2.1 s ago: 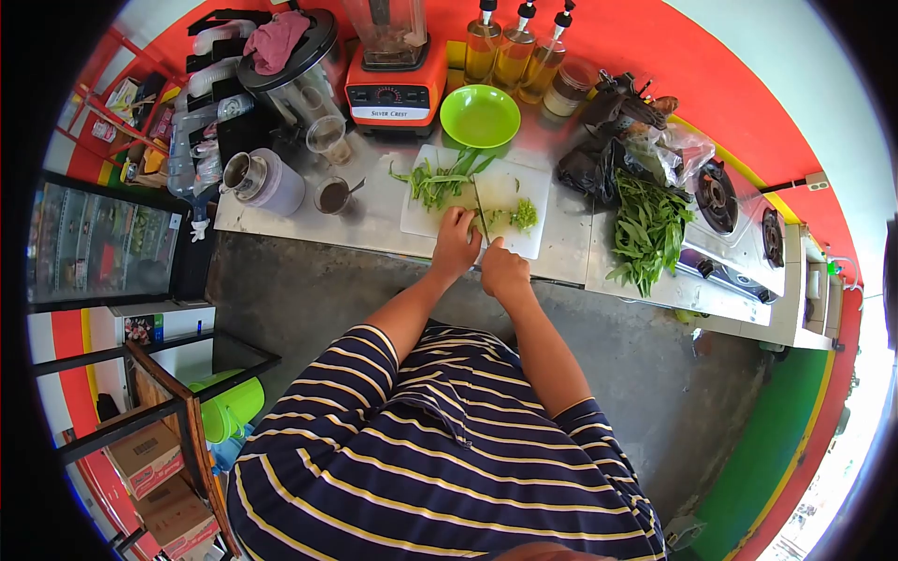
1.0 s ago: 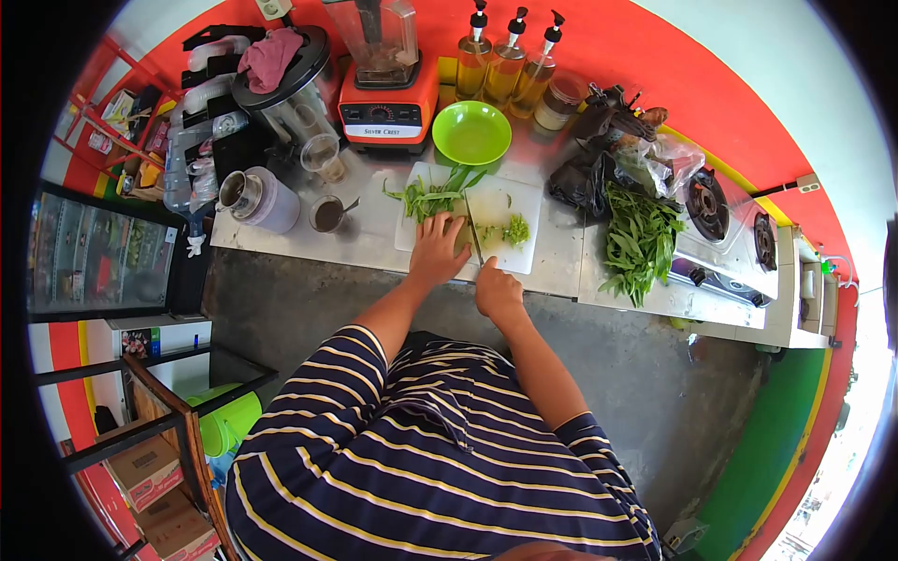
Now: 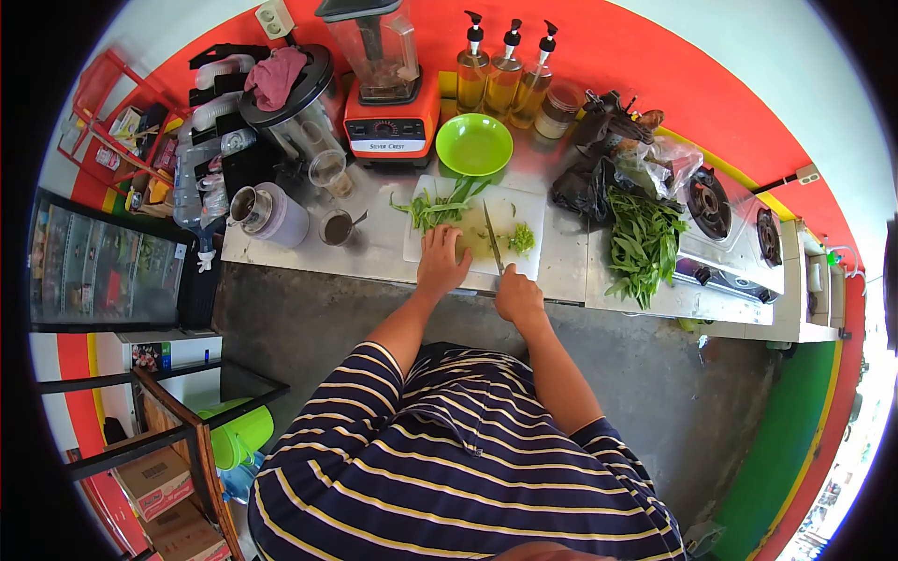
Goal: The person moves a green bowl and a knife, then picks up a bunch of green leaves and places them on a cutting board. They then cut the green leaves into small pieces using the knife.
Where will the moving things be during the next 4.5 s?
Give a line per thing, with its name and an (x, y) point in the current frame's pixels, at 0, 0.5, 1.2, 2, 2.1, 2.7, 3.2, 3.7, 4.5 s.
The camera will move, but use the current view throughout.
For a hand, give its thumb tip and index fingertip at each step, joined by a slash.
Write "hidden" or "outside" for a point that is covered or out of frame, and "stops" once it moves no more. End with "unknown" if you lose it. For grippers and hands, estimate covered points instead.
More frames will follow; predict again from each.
kitchen knife: (494, 244) (510, 251) (515, 252) (534, 259) (532, 262) (540, 266) (529, 261) (503, 271) (520, 248)
small bunch of green leaf stems: hidden hidden hidden hidden hidden hidden hidden (436, 227) (459, 222)
left hand: (467, 248)/(460, 230) (463, 242)/(458, 225) (488, 283)/(514, 250) (494, 251)/(510, 208) (503, 262)/(530, 228) (486, 258)/(512, 235) (480, 264)/(504, 236) (433, 241)/(432, 221) (452, 242)/(453, 234)
right hand: (505, 287)/(513, 276) (518, 295)/(526, 279) (510, 288)/(511, 283) (544, 285)/(545, 283) (541, 282)/(546, 279) (568, 289)/(567, 284) (558, 284)/(557, 272) (533, 293)/(533, 283) (540, 279)/(538, 279)

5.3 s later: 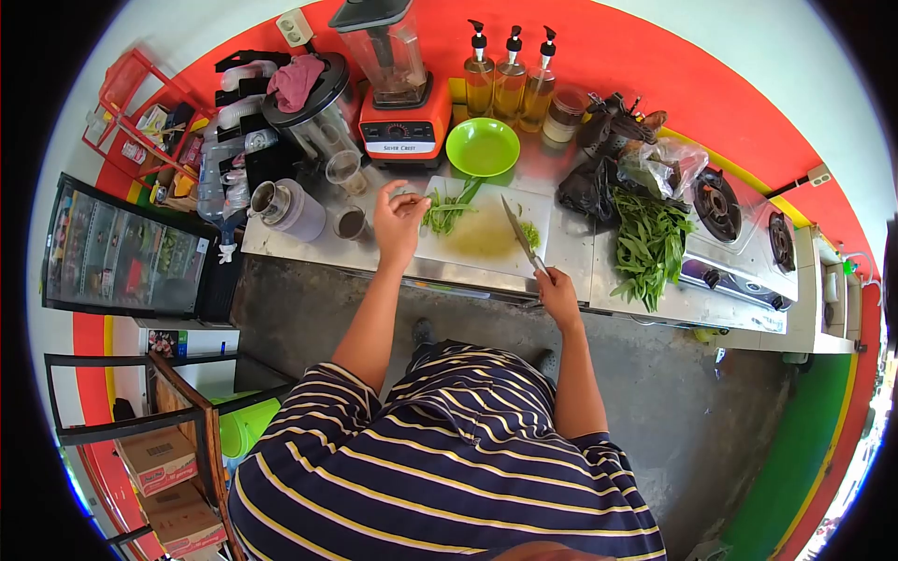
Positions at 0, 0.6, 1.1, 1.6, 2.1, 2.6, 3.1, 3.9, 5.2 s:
kitchen knife: (525, 241) (547, 239) (524, 240) (506, 231) (503, 235) (500, 236) (499, 239) (498, 235) (492, 234)
small bunch of green leaf stems: (420, 205) (499, 226) (469, 239) (480, 237) stops
left hand: (425, 196)/(405, 180) (512, 238)/(507, 219) (474, 245)/(477, 235) (484, 239)/(489, 234) stops
right hand: (537, 267)/(535, 278) (559, 270)/(558, 281) (529, 266)/(534, 273) (506, 258)/(518, 262) (502, 261)/(514, 263) (504, 267)/(512, 266) (497, 269)/(509, 270) (495, 265)/(507, 263) (492, 267)/(501, 262)

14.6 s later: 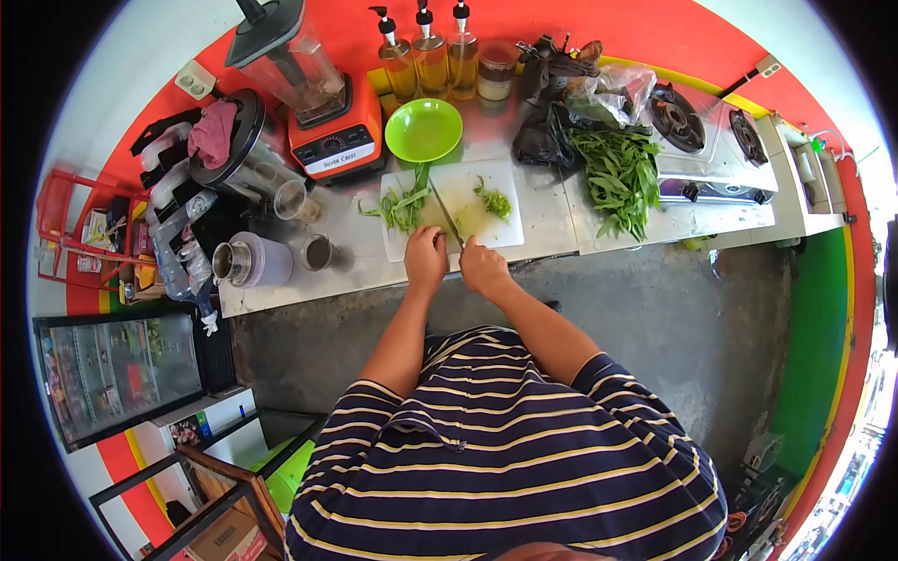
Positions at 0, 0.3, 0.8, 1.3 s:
kitchen knife: (452, 224) (480, 206) (466, 213) (465, 216)
small bunch of green leaf stems: (443, 234) (465, 217) stops
left hand: (442, 231)/(440, 226) (463, 215)/(464, 213) stops
right hand: (467, 253)/(476, 247) (485, 238)/(497, 235) (479, 248)/(487, 239) (477, 249)/(484, 238)

